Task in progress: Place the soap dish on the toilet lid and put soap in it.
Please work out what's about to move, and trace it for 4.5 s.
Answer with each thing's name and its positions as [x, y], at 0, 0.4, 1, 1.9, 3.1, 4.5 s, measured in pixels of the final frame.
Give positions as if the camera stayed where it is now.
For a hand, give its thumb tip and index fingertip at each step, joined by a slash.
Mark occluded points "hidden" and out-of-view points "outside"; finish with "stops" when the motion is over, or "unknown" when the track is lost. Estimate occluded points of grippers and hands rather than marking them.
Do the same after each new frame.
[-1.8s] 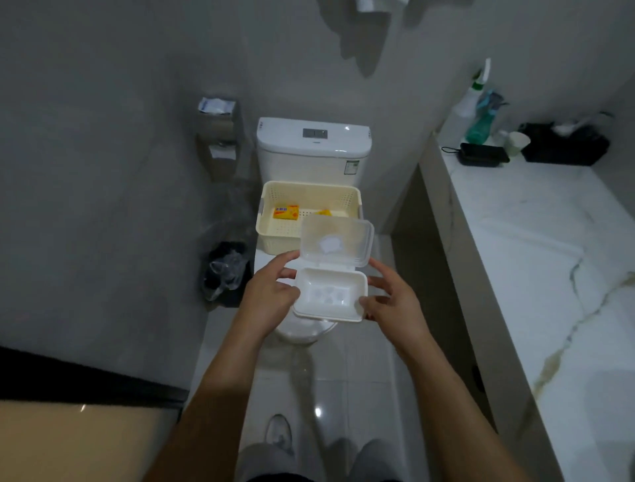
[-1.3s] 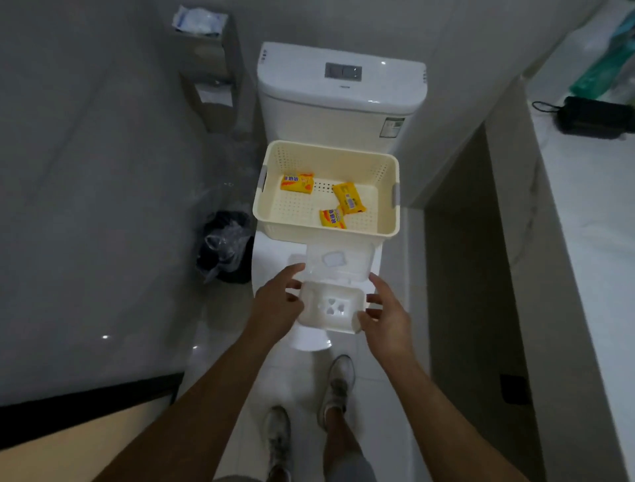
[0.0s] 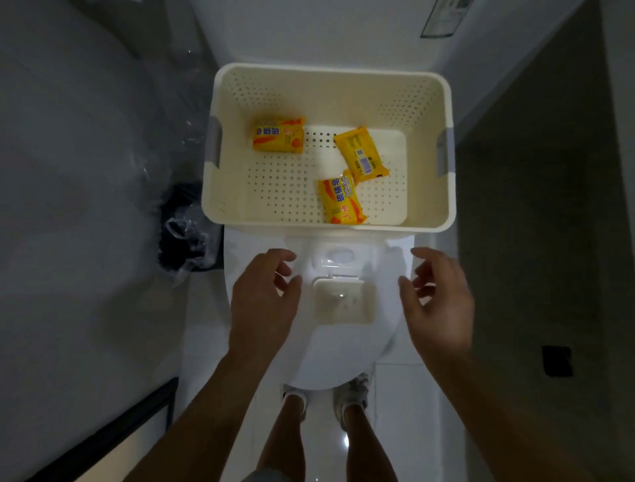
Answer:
soap bar in yellow wrapper: [341, 200] [341, 200] [344, 200] [343, 164] [347, 302] [345, 302]
left hand: [297, 277]/[295, 256] [327, 180]/[321, 158] [339, 201]/[335, 184] [339, 143]/[334, 108] [329, 300]/[322, 291] [307, 259]/[316, 238]
right hand: [400, 278]/[412, 251] [375, 183]/[371, 166] [356, 198]/[350, 186] [359, 167]/[365, 156] [364, 305]/[372, 295] [390, 266]/[383, 248]

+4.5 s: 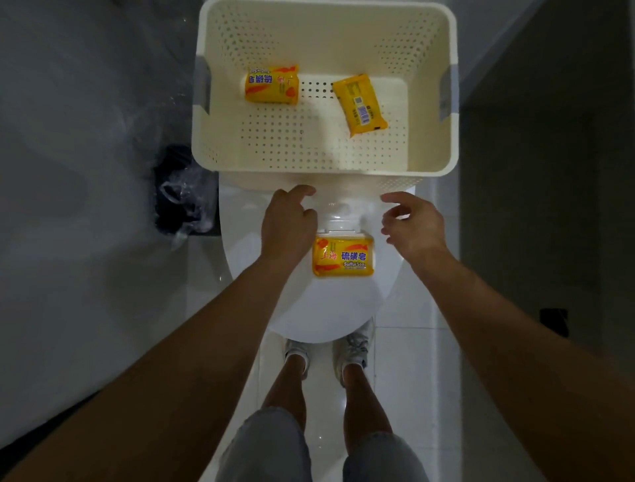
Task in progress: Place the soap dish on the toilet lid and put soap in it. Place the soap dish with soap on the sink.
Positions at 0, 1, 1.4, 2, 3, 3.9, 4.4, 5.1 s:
white soap dish with clear lid: [343, 254] [352, 254] [424, 179] hidden hidden outside outside outside
soap bar in yellow wrapper: [343, 255] [352, 254] [430, 176] hidden hidden outside outside outside
left hand: [304, 210]/[314, 189] [327, 250]/[318, 235] [384, 168]/[371, 140] unknown
right hand: [389, 218]/[382, 199] [374, 270]/[382, 262] [481, 204]/[493, 182] unknown

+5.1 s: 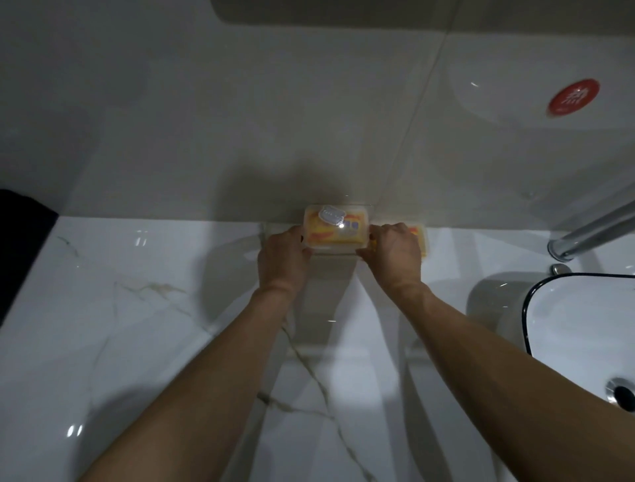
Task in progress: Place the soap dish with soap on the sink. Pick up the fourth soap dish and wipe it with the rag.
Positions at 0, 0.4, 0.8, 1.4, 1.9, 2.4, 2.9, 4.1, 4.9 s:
left hand: [308, 248]/[306, 235] [305, 246]/[302, 235] [320, 230]/[307, 203] [544, 345]/[505, 252] unknown
right hand: [358, 248]/[371, 239] [363, 249]/[372, 240] [382, 245]/[395, 221] outside unknown

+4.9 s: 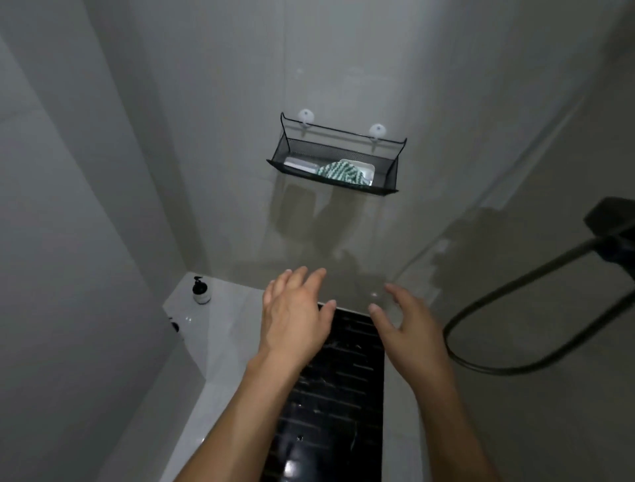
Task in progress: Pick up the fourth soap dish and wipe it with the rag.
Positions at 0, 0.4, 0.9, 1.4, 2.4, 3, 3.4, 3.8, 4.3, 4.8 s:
green and white striped rag: [342, 173] [342, 173] [342, 173] [352, 173] [302, 144] [303, 154] [302, 145] [307, 109] [336, 93] [344, 100]
white soap dish with clear lid: [302, 166] [302, 166] [302, 166] [302, 166] [302, 166] [310, 168] [317, 159] [328, 122] [340, 106] [340, 111]
left hand: [332, 295]/[320, 260] [317, 217]/[308, 193] [331, 162]/[323, 148] [349, 176]/[346, 163] [294, 140]/[293, 138] [297, 154]/[294, 151] [290, 143]/[292, 140] [303, 112]/[308, 92] [332, 97]/[337, 89] [349, 94]/[351, 93]
right hand: [373, 304]/[386, 281] [351, 223]/[362, 209] [356, 162]/[362, 155] [364, 165]/[369, 161] [325, 164]/[329, 166] [319, 166]/[318, 172] [326, 161]/[329, 163] [340, 132]/[344, 124] [348, 112]/[350, 107] [350, 118]/[353, 108]

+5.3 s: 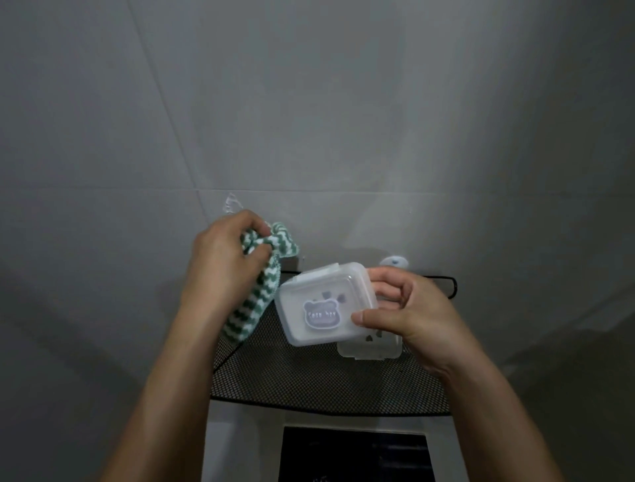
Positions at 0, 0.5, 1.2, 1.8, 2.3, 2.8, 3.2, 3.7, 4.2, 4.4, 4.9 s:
green and white striped rag: [262, 278] [290, 306] [330, 295] [307, 289] [316, 278] [296, 273] [344, 287] [341, 279] [329, 288] [328, 284] [352, 313]
white soap dish with clear lid: [326, 305] [333, 307] [361, 299] [348, 288] [353, 254] [337, 284] [362, 252] [370, 248] [370, 251] [373, 250] [367, 244]
left hand: [265, 244]/[269, 233] [306, 283]/[321, 262] [342, 260]/[342, 251] [317, 258]/[319, 251] [311, 261]/[303, 257] [303, 251]/[298, 241] [323, 264]/[325, 269] [321, 258]/[331, 241] [342, 281]/[328, 248] [335, 295]/[321, 262] [340, 310]/[342, 294]
right hand: [355, 323]/[352, 280] [361, 324]/[356, 282] [378, 309]/[367, 275] [378, 300]/[366, 270] [381, 274]/[379, 253] [364, 292]/[352, 280] [382, 275]/[377, 267] [389, 269]/[386, 262] [387, 265]/[383, 269] [385, 264]/[394, 269] [374, 266]/[384, 262]

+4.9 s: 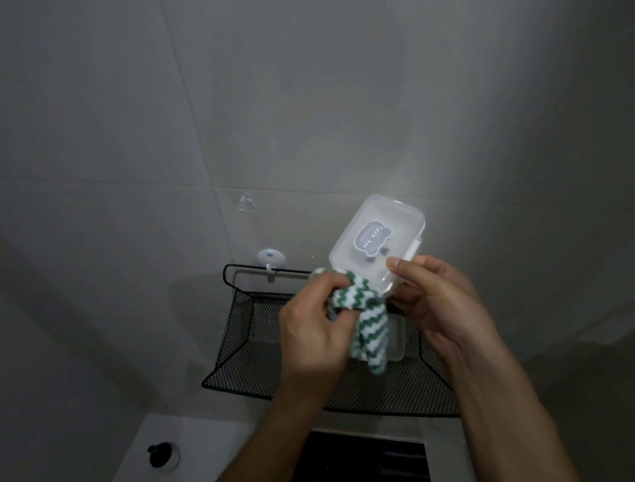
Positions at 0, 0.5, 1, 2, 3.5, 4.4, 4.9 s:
green and white striped rag: [360, 310] [344, 269] [333, 266] [380, 264] [310, 287] [315, 360] [324, 356]
white soap dish with clear lid: [378, 244] [386, 247] [373, 257] [389, 237] [370, 286] [373, 299] [369, 296]
left hand: [349, 307]/[351, 292] [340, 275]/[349, 248] [336, 260]/[342, 239] [386, 249]/[381, 231] [315, 261]/[323, 237] [319, 346]/[328, 330] [333, 320]/[329, 272]
right hand: [383, 266]/[392, 262] [394, 265]/[394, 249] [386, 274]/[385, 247] [404, 251]/[387, 235] [407, 277]/[382, 271] [412, 285]/[391, 275] [407, 279]/[384, 278]

